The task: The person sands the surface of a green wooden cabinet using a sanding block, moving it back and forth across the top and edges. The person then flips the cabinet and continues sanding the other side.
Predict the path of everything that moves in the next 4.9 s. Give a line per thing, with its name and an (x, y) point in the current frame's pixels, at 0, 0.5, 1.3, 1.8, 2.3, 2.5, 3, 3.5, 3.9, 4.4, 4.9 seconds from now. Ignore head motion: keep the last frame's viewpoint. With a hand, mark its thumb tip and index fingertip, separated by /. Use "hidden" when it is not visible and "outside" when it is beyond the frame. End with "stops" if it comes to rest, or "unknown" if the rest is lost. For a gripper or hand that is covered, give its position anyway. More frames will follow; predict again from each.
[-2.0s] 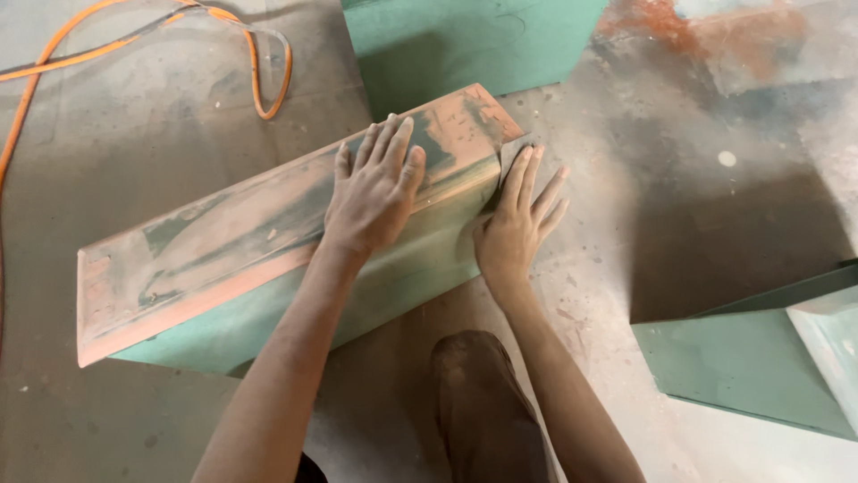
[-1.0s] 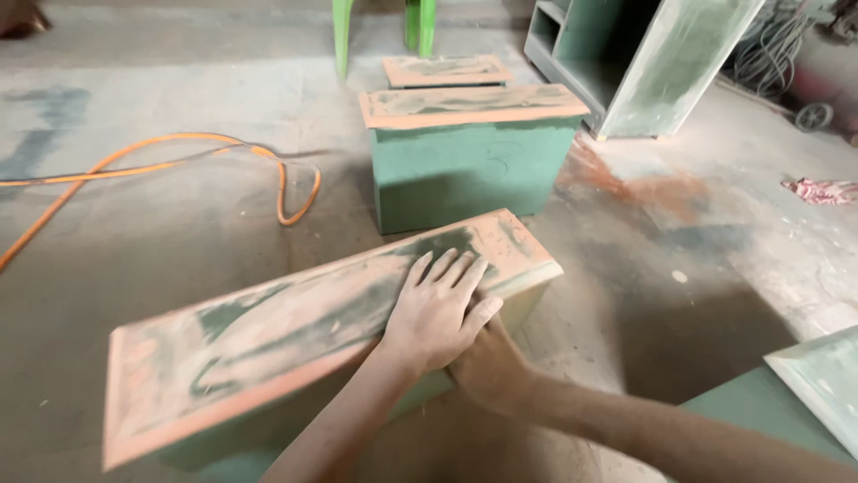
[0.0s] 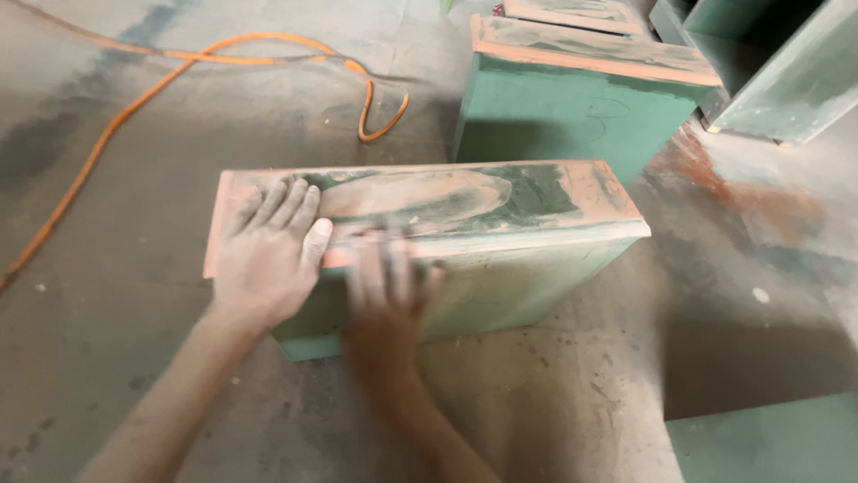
green wooden drawer with sanded pink front: (429, 241) (442, 243) (436, 235) (444, 235) (454, 245) (452, 242) (451, 241) (445, 239) (438, 234) stops
gray folded sandpaper pad: hidden (369, 267) (375, 270) (355, 272) (326, 263) (417, 260) (315, 277) (372, 267) (414, 255) (440, 262) (443, 260)
left hand: (326, 226)/(309, 186) (326, 237)/(311, 196) (377, 276)/(352, 235) (409, 285)/(377, 242) (352, 291)/(337, 251) (423, 290)/(420, 248) (408, 283)/(373, 250) (426, 284)/(397, 247) (454, 290)/(421, 247) (447, 287)/(418, 250) (449, 297)/(436, 259)
right hand: (402, 285)/(405, 239) (371, 292)/(363, 249) (417, 255)/(398, 238) (465, 215)/(462, 196) (442, 181)/(448, 175) (427, 184)/(435, 178) (419, 180)/(431, 174) (416, 176)/(428, 174) (410, 180)/(422, 172) (417, 173)/(425, 171) (426, 170)/(428, 166)

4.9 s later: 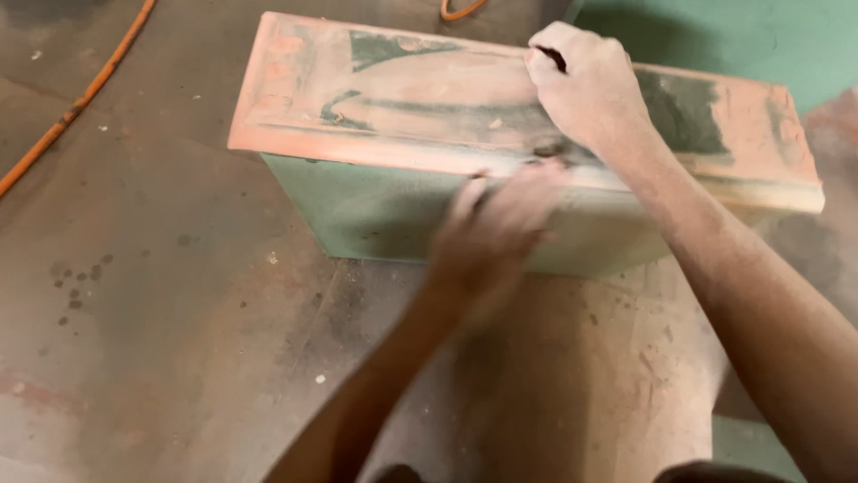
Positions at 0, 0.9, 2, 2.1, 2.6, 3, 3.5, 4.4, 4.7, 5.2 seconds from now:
green wooden drawer with sanded pink front: (523, 145) (526, 138) (535, 138) (537, 139) (532, 142) (537, 152) (527, 151) (520, 120) (520, 120) (528, 124)
gray folded sandpaper pad: (530, 177) (546, 160) (394, 147) (457, 147) (522, 157) (487, 147) (413, 124) (354, 185) (431, 95) (428, 153)
left hand: (527, 225)/(520, 174) (556, 230)/(527, 163) (448, 182)/(420, 140) (476, 187)/(466, 147) (539, 201)/(512, 143) (509, 178)/(481, 145) (447, 164)/(415, 100) (335, 201)/(353, 180) (252, 75)/(252, 94) (297, 95)/(301, 152)
right hand: (531, 54)/(533, 52) (524, 47)/(531, 48) (524, 47)/(533, 58) (518, 46)/(529, 60) (517, 44)/(531, 52) (526, 60)/(536, 61) (524, 45)/(538, 58) (358, 190)/(352, 156) (437, 141)/(400, 82) (432, 191)/(394, 132)

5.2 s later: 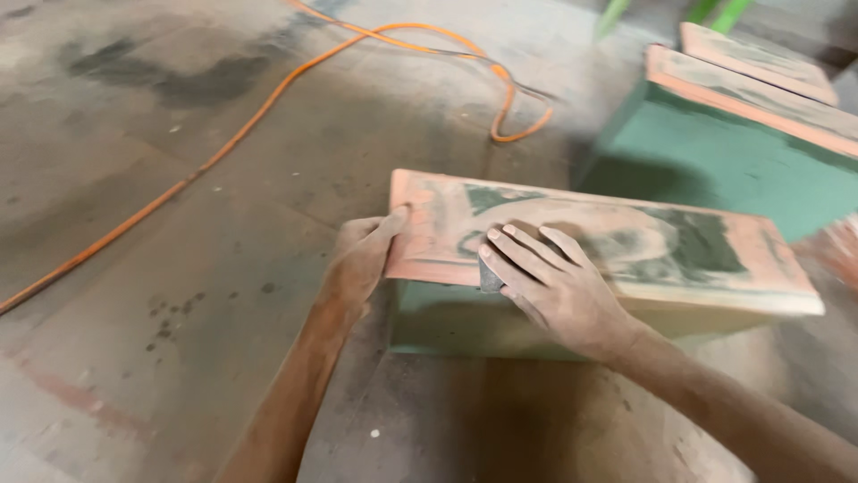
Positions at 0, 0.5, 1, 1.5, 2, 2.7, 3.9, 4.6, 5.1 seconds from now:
green wooden drawer with sanded pink front: (597, 262) (577, 262) (556, 260) (554, 266) (553, 258) (542, 258) (528, 259) (526, 258) (535, 262)
gray folded sandpaper pad: (507, 266) (477, 266) (456, 275) (423, 279) (436, 255) (445, 276) (448, 269) (491, 285) (480, 286)
left hand: (402, 209)/(397, 250) (413, 172)/(430, 176) (409, 176)/(429, 180) (409, 180)/(429, 183) (408, 171)/(425, 178) (405, 164)/(424, 173) (402, 166)/(418, 167) (397, 166)/(421, 175) (400, 168)/(424, 178)
right hand: (505, 294)/(483, 249) (452, 300)/(441, 249) (432, 314)/(436, 258) (430, 312)/(407, 269) (410, 311)/(412, 246) (419, 325)/(416, 269) (408, 313)/(406, 259) (433, 321)/(421, 277) (424, 328)/(421, 279)

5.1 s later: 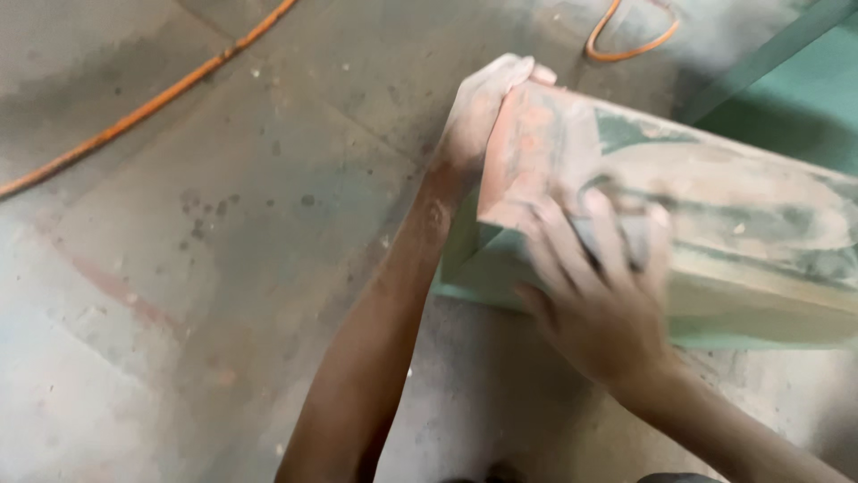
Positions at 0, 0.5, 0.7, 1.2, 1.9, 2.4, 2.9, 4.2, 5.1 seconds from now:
green wooden drawer with sanded pink front: (690, 225) (704, 226) (697, 221) (685, 231) (685, 223) (691, 221) (728, 222) outside (782, 201)
gray folded sandpaper pad: (603, 241) (553, 205) (663, 234) (593, 234) (655, 243) (729, 273) outside (552, 48) (534, 42)
left hand: (522, 61)/(548, 82) (530, 57)/(556, 79) (526, 59)/(547, 79) (524, 63)/(547, 83) (526, 63)/(550, 84) (524, 60)/(549, 80) (513, 55)/(534, 75) (604, 109)/(602, 19) (550, 69)/(512, 22)
right hand: (514, 276)/(526, 217) (504, 254)/(519, 195) (562, 257)/(586, 199) (513, 266)/(509, 213) (559, 274)/(553, 230) (594, 288)/(676, 238) (732, 278)/(804, 231) (571, 51)/(602, 72) (539, 40)/(543, 79)

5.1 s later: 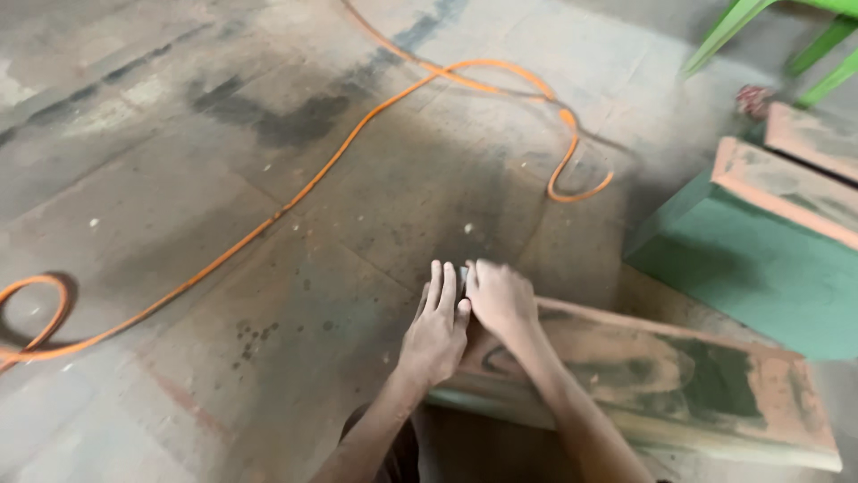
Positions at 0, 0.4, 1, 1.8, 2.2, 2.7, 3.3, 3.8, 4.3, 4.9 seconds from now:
gray folded sandpaper pad: (456, 288) (448, 305) (457, 285) hidden hidden (446, 289) (420, 351) hidden hidden (431, 340)
left hand: (463, 310)/(445, 271) (456, 317)/(437, 279) (470, 307)/(445, 268) (473, 314)/(457, 274) (457, 337)/(449, 293) (454, 304)/(437, 272) (455, 344)/(415, 315) (455, 323)/(434, 289) (458, 301)/(458, 275) (452, 369)/(437, 317)
right hand: (470, 265)/(479, 281) (479, 254)/(483, 269) (480, 248)/(485, 269) (479, 252)/(485, 273) (473, 256)/(481, 280) (468, 265)/(480, 286) (466, 264)/(478, 287) (473, 254)/(481, 276) (470, 258)/(480, 277) (480, 261)/(481, 249)

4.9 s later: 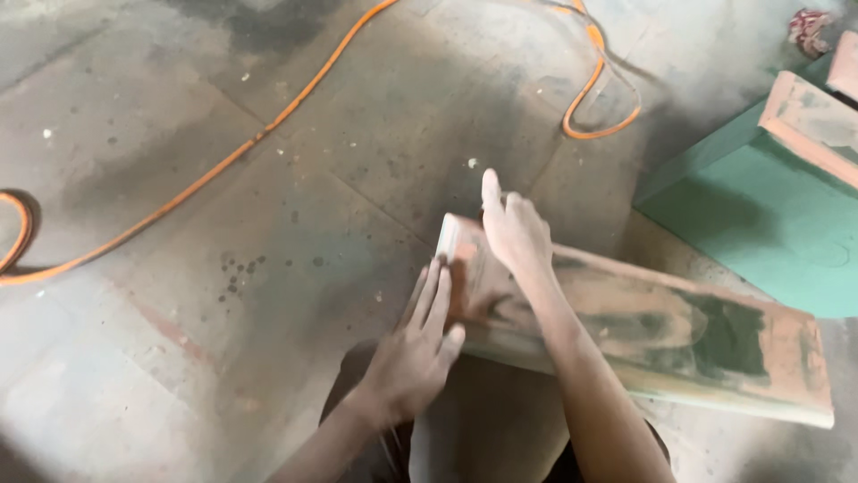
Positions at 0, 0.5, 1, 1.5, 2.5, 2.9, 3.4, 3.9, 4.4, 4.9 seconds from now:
green wooden drawer with sanded pink front: (623, 325) (630, 328) (626, 332) (627, 327) (630, 335) (631, 334) (627, 332) (615, 329) (614, 321) (595, 346)
gray folded sandpaper pad: (434, 279) (446, 234) (457, 192) hidden hidden hidden hidden hidden (419, 369) (448, 344)
left hand: (455, 310)/(442, 255) (473, 285)/(461, 238) (478, 231)/(467, 190) (472, 261)/(437, 218) (474, 237)/(447, 195) (478, 253)/(458, 207) (475, 228)/(465, 189) (445, 262)/(432, 225) (435, 404)/(417, 335) (432, 373)/(447, 356)
right hand: (490, 198)/(492, 185) (493, 182)/(484, 217) (491, 182)/(485, 217) (494, 179)/(482, 218) (481, 186)/(488, 206) (485, 184)/(491, 205) (497, 171)/(491, 200) (499, 172)/(485, 213) (491, 173)/(492, 174) (480, 328)/(466, 312)

